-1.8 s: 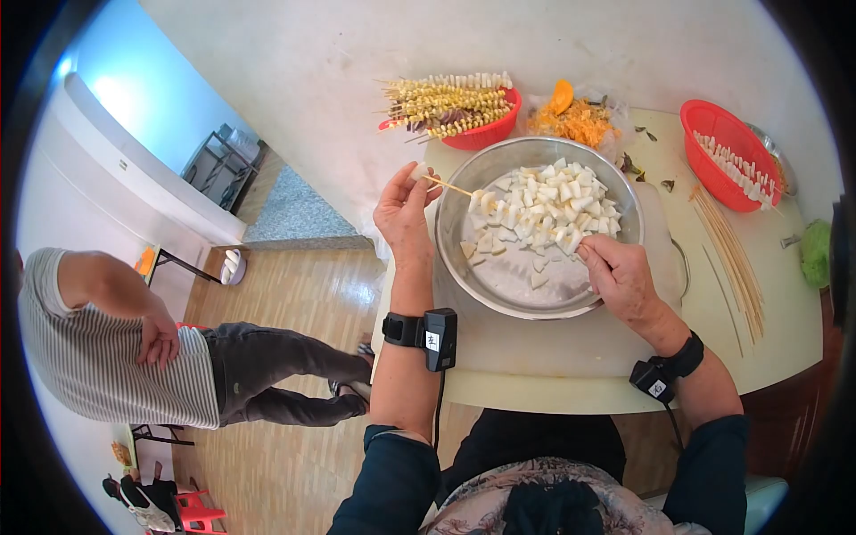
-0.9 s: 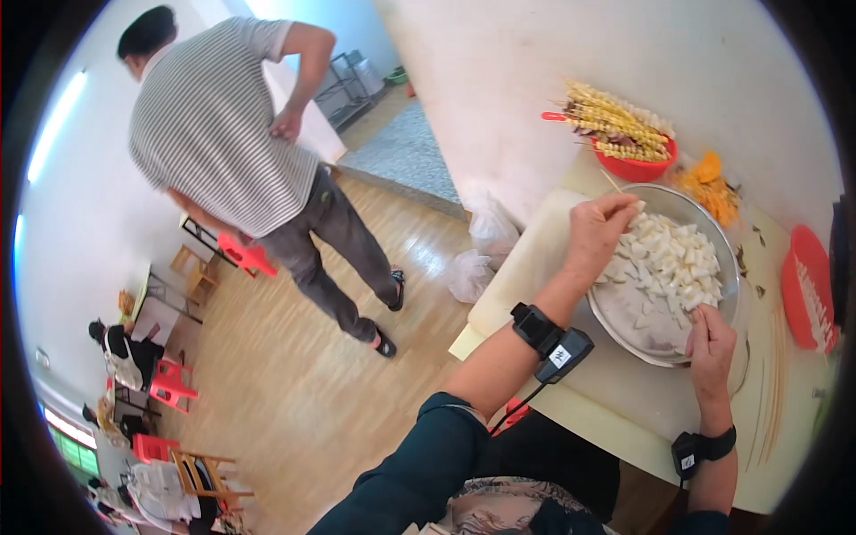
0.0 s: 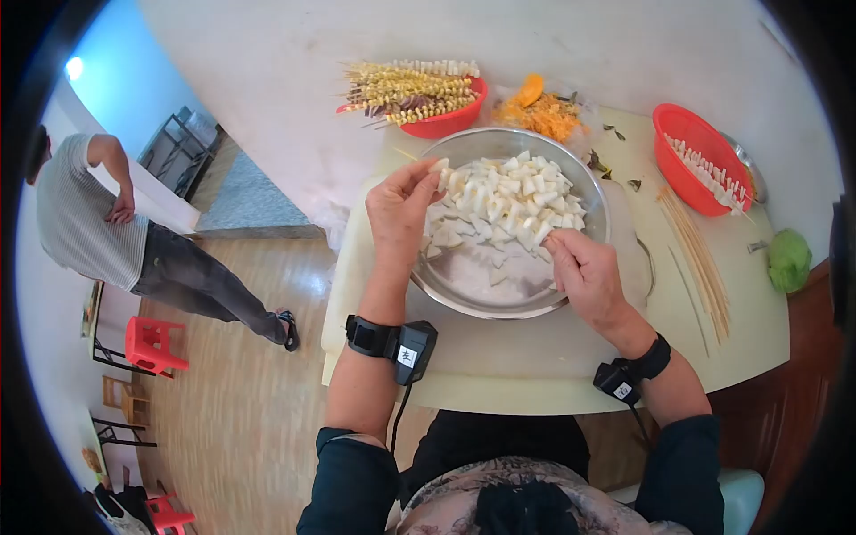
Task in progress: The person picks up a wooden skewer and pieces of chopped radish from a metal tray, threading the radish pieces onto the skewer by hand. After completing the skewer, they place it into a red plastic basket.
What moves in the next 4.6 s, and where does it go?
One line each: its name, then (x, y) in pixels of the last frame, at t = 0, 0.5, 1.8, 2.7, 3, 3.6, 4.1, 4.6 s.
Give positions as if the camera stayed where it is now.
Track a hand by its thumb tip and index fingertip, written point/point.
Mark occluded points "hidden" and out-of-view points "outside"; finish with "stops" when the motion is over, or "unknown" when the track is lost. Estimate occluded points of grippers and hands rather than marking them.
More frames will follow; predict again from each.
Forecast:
wooden skewer with radish pieces: (487, 202) (502, 179) (475, 210) (478, 210) (481, 209) (482, 202) (486, 198) (495, 184)
white radish piece: (441, 167) (456, 139) (423, 183) (426, 183) (428, 179) (431, 175) (437, 171) (452, 150)
white radish piece: hidden hidden (371, 160) (374, 160) (382, 160) (405, 164) (424, 165) (440, 144)
left hand: (435, 176)/(435, 162) (445, 218)/(463, 192) (370, 166)/(367, 155) (374, 165)/(369, 155) (379, 166)/(373, 154) (401, 168)/(398, 157) (425, 173)/(421, 157) (449, 248)/(449, 230)

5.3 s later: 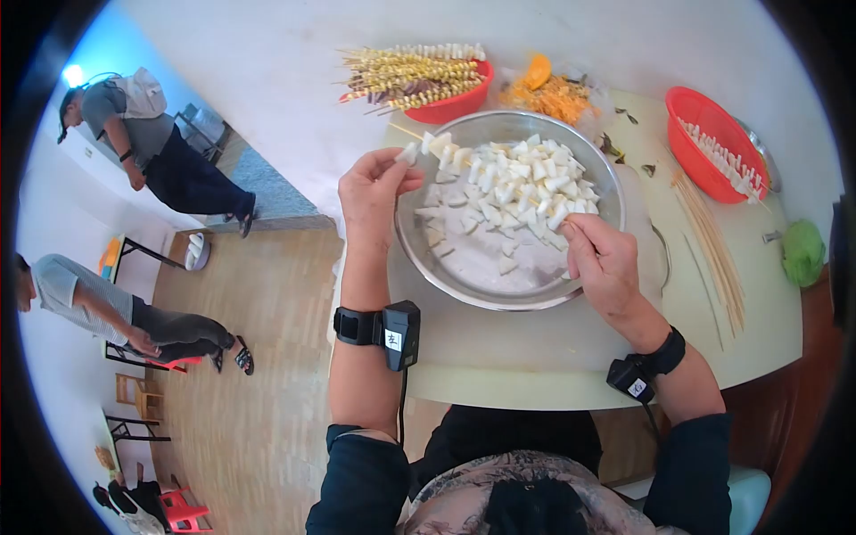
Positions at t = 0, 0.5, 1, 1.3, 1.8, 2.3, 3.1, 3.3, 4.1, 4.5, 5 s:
wooden skewer with radish pieces: (492, 177) (481, 194) stops
white radish piece: (441, 144) (429, 168) stops
white radish piece: (428, 142) (417, 168) (417, 166) (417, 165) (416, 165) (417, 161) (416, 169) stops
white radish piece: (408, 154) (377, 145) (376, 145) (372, 142) (370, 142) (379, 139) (364, 145) (367, 144) (365, 146) stops
left hand: (406, 167)/(410, 159) (377, 153)/(378, 146) (374, 152)/(376, 143) (374, 152)/(372, 142) (373, 150)/(370, 139) (379, 149)/(376, 136) (366, 153)/(363, 141) (369, 153)/(365, 141) (364, 152)/(357, 142) (369, 152)/(366, 143) (372, 152)/(368, 145)

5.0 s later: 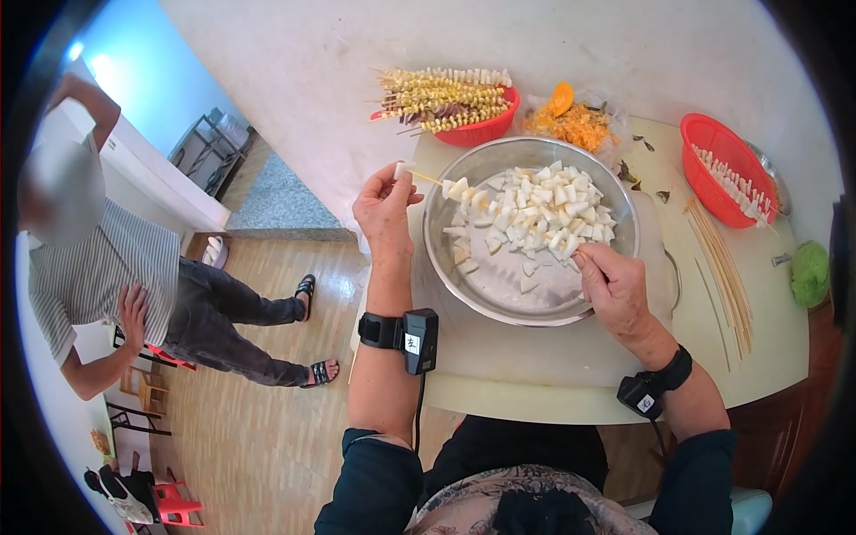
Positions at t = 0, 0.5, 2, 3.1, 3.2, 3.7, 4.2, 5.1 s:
wooden skewer with radish pieces: (507, 214) (507, 216) (510, 217) (514, 214) (514, 214) (533, 191) (524, 194) (526, 200)
white radish piece: (459, 189) (459, 190) (462, 188) (469, 182) (468, 180) (491, 148) (481, 156) (479, 159)
white radish piece: (447, 189) (447, 190) (451, 186) (459, 178) (458, 177) (480, 143) (471, 152) (467, 155)
white radish piece: (400, 170) (403, 169) (415, 166) (450, 170) (449, 168) (469, 136) (460, 146) (455, 147)
left hand: (406, 171)/(401, 163) (410, 173)/(404, 164) (415, 176)/(414, 159) (444, 174)/(448, 163) (444, 173)/(448, 162) (449, 176)/(446, 163) (473, 232)/(484, 223) (475, 203)/(475, 204)
right hand: (577, 260)/(575, 256) (578, 260)/(576, 255) (579, 261)/(579, 258) (580, 260)/(578, 257) (579, 260)/(577, 257) (587, 250)/(581, 247) stops

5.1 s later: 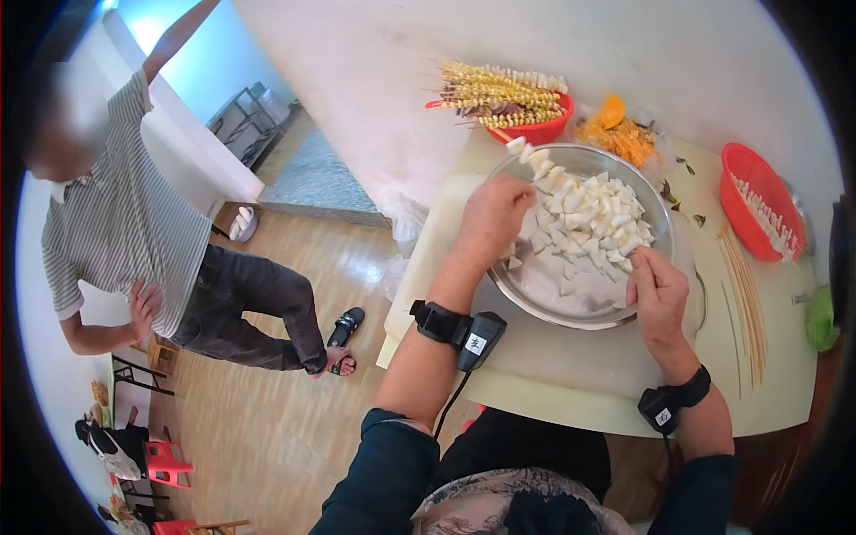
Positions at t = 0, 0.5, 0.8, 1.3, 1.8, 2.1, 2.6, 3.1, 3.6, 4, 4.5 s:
wooden skewer with radish pieces: (578, 205) (601, 184) (600, 185) (603, 181) (564, 204) stops
white radish piece: (538, 159) (566, 132) (564, 134) (568, 130) (525, 168) (514, 183) stops
white radish piece: (527, 154) (555, 123) (550, 125) (557, 120) (511, 164) (501, 180) stops
white radish piece: (516, 144) (545, 114) (540, 116) (548, 111) (499, 156) (490, 172) stops
left hand: (527, 201)/(526, 203) (444, 159)/(451, 155) (440, 158)/(449, 155) (438, 158)/(447, 156) (436, 158)/(441, 154) (436, 157)/(437, 150) (453, 155)/(453, 148) (457, 154)/(457, 147) stops
right hand: (633, 259)/(624, 258) (649, 247)/(634, 245) (647, 249)/(633, 247) (649, 247)/(634, 246) (629, 261)/(621, 260) (625, 264)/(618, 266) stops

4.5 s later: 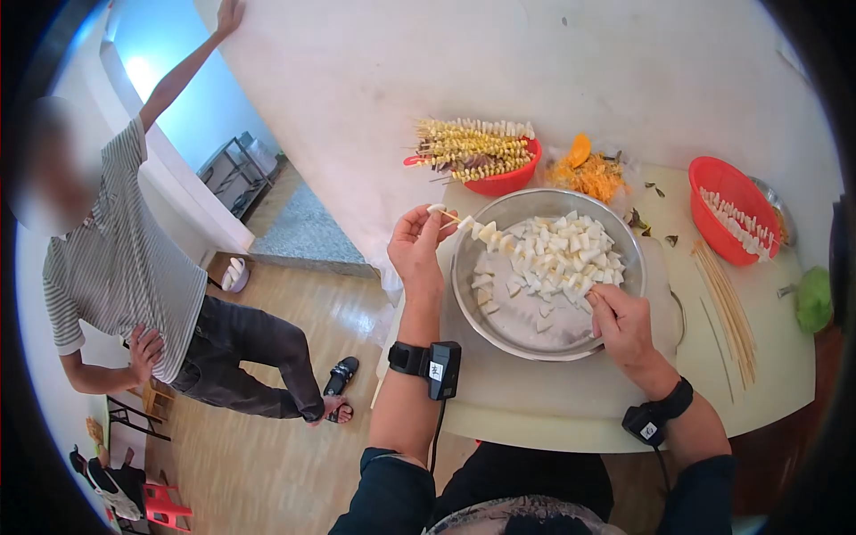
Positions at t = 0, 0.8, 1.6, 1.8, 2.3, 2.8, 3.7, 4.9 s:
wooden skewer with radish pieces: (528, 254) (529, 252) (531, 254) (530, 255) (530, 257) (530, 255) (553, 229) (539, 240)
white radish piece: (488, 233) (489, 230) (491, 229) (492, 230) (493, 231) (492, 229) (522, 193) (500, 212)
white radish piece: (477, 230) (479, 228) (481, 227) (480, 228) (482, 228) (482, 226) (513, 188) (489, 209)
white radish piece: (465, 223) (466, 223) (470, 219) (470, 221) (471, 222) (473, 221) (506, 182) (479, 203)
white radish piece: (436, 209) (439, 208) (449, 209) (450, 210) (460, 215) (462, 213) (497, 176) (469, 198)
left hand: (436, 212)/(432, 206) (439, 214)/(434, 204) (447, 215)/(445, 205) (451, 216)/(447, 207) (459, 218)/(457, 210) (461, 216)/(457, 208) (501, 280)/(506, 271) (464, 224)/(460, 211)
right hand: (592, 299)/(588, 299) (593, 297)/(589, 300) (593, 296)/(590, 298) (593, 298)/(591, 299) (592, 300)/(591, 300) (590, 299)/(588, 296) (607, 284)/(597, 287) (600, 290)/(592, 293)

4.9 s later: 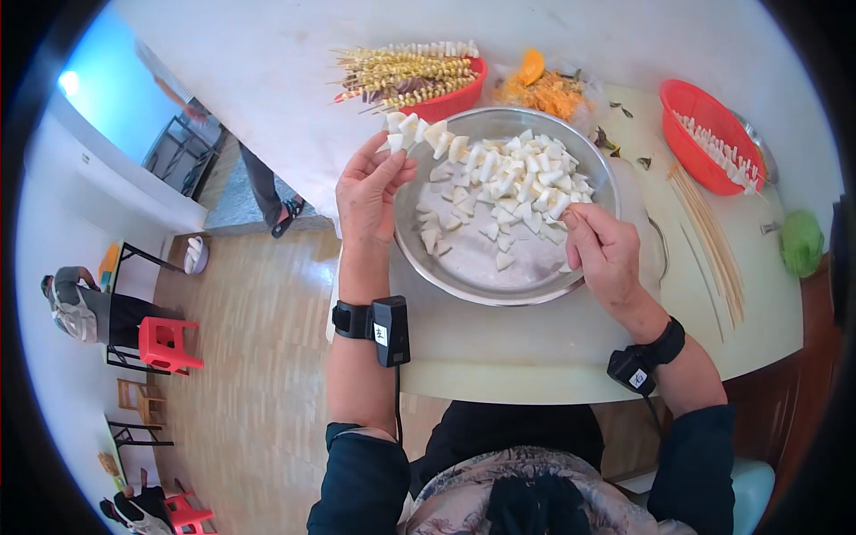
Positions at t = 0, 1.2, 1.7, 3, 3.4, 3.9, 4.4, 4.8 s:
wooden skewer with radish pieces: (487, 162) (466, 178) (466, 176) (469, 181) (473, 179) (493, 146) (490, 152) (488, 154)
white radish piece: (436, 134) (422, 157) (423, 156) (427, 159) (429, 155) (452, 111) (451, 119) (448, 123)
white radish piece: (421, 131) (409, 157) (408, 156) (414, 158) (415, 154) (439, 107) (439, 116) (434, 119)
white radish piece: (409, 126) (396, 151) (394, 148) (401, 152) (404, 147) (426, 100) (428, 109) (423, 113)
white radish piece: (396, 122) (383, 148) (381, 146) (390, 150) (393, 144) (414, 94) (417, 104) (412, 108)
white radish piece: (396, 142) (362, 139) (359, 134) (380, 141) (384, 137) (405, 92) (407, 100) (403, 103)
left hand: (397, 154)/(392, 140) (363, 145)/(366, 134) (364, 143)/(359, 132) (375, 149)/(371, 136) (380, 146)/(376, 133) (459, 206)/(472, 189) (444, 207)/(462, 194) (440, 206)/(449, 196)
right hand: (568, 218)/(559, 221) (559, 227)/(554, 228) (557, 230)/(556, 228) (557, 232)/(556, 230) (558, 230)/(555, 229) (573, 214)/(561, 213) stops

